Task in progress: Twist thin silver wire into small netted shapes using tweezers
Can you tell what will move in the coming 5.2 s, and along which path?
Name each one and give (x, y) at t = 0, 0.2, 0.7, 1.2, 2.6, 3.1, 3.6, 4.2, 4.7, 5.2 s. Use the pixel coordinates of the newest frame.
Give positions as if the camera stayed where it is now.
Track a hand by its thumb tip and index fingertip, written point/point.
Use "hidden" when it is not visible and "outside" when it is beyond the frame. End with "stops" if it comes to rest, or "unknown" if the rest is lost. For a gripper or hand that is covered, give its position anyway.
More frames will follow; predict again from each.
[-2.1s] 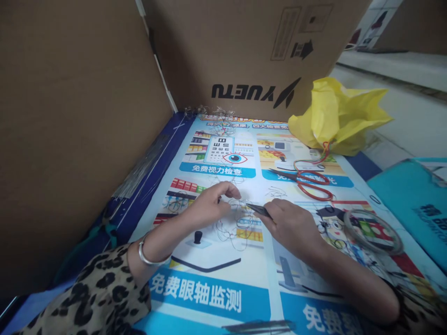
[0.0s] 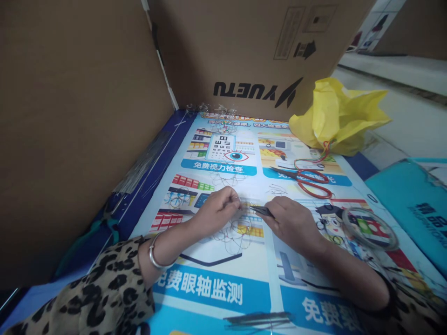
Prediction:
thin silver wire net: (236, 226) (236, 225) (235, 228) (236, 229) (238, 233) (241, 234) (242, 235) (242, 237) (240, 238) (243, 241)
left hand: (239, 202)/(241, 206) (238, 209)/(241, 207) (241, 213)/(243, 213) (240, 212)/(237, 216) (236, 214)/(241, 218) (238, 214)/(233, 223) (241, 215)/(236, 225) (238, 218)/(238, 226) (238, 220)/(242, 227) (238, 220)/(241, 230)

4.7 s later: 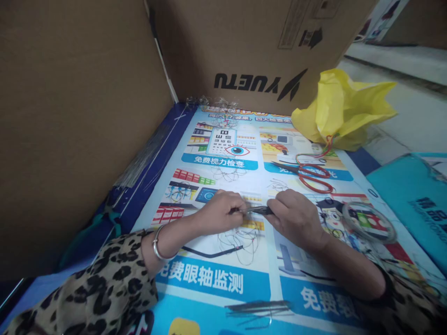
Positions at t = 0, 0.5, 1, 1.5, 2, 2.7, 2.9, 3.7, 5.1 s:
left hand: (239, 214)/(243, 220) (239, 214)/(242, 224) (239, 215)/(247, 215) (239, 213)/(242, 209) (240, 216)/(242, 214) (243, 217)/(246, 217) (243, 216)/(247, 217) (243, 213)/(245, 216) (240, 207)/(241, 215)

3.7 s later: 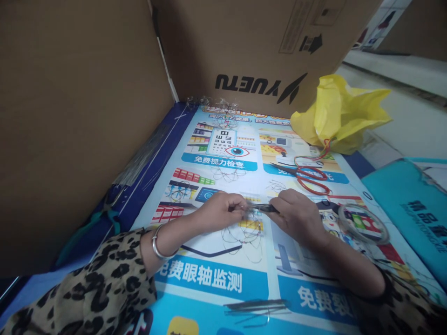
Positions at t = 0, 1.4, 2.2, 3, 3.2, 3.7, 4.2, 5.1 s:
dark metal pointed pliers: (265, 207) (264, 205) (259, 207) stops
thin silver wire net: (244, 229) (240, 224) (240, 222) (241, 224) (241, 224) (241, 224) (239, 221) (236, 221)
left hand: (242, 213)/(245, 217) (240, 207)/(240, 215) (236, 203)/(238, 211) (236, 206)/(237, 214) (236, 207)/(239, 213) (235, 206)/(236, 214) (236, 201)/(236, 211) (235, 204)/(231, 213)
right hand: (265, 208)/(276, 212) (259, 209)/(270, 212) (266, 208)/(266, 206) (271, 204)/(268, 206) (275, 205)/(270, 210) (271, 206)/(268, 211) (260, 208)/(268, 211) (261, 205)/(264, 209)

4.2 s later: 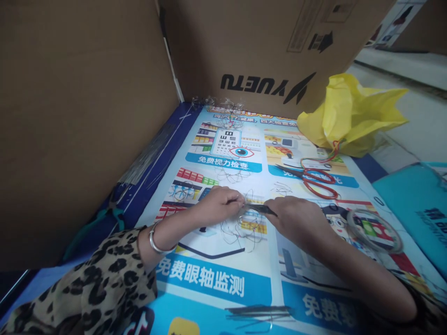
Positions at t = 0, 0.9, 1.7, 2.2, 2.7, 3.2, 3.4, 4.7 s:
thin silver wire net: (242, 223) (239, 223) (242, 222) (239, 228) (243, 230) (242, 229) (241, 229) (238, 233)
right hand: (264, 211)/(272, 214) (265, 208)/(268, 211) (268, 212)/(278, 216) (264, 214)/(271, 215) (269, 215)/(276, 218) (266, 215)/(274, 218) (265, 214)/(273, 218) (274, 213)/(275, 221)

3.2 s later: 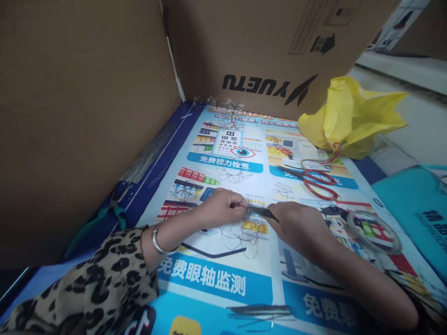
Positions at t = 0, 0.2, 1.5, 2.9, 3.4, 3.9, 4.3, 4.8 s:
thin silver wire net: (243, 229) (242, 229) (240, 233) (246, 225) (242, 229) (237, 233) (240, 228) (236, 234)
left hand: (242, 209)/(241, 218) (239, 211)/(238, 219) (242, 211)/(236, 220) (246, 208)/(247, 212) (244, 211)/(244, 217) (244, 213)/(240, 222) (245, 207)/(245, 214) (245, 218)/(241, 223)
right hand: (267, 216)/(275, 219) (266, 214)/(274, 218) (275, 214)/(276, 221) (266, 216)/(278, 223) (266, 219)/(277, 224) (276, 213)/(277, 218) (265, 215)/(276, 223) (273, 213)/(275, 218)

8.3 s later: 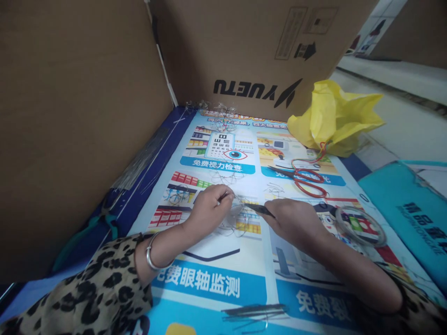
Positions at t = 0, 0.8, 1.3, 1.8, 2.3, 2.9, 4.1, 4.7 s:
thin silver wire net: (233, 213) (239, 205) (237, 201) (237, 202) (238, 218) (244, 225) (240, 221) (243, 221)
left hand: (229, 196)/(233, 202) (237, 215)/(239, 187) (226, 200)/(227, 178) (238, 205)/(242, 177) (243, 206)/(253, 185) (247, 219)/(247, 207) (237, 193)/(242, 193) (236, 195)/(238, 198)
right hand: (261, 211)/(272, 216) (263, 208)/(274, 214) (260, 213)/(272, 220) (261, 210)/(272, 216) (261, 212)/(273, 219) (260, 212)/(271, 217) (253, 217)/(262, 223) (257, 214)/(258, 206)

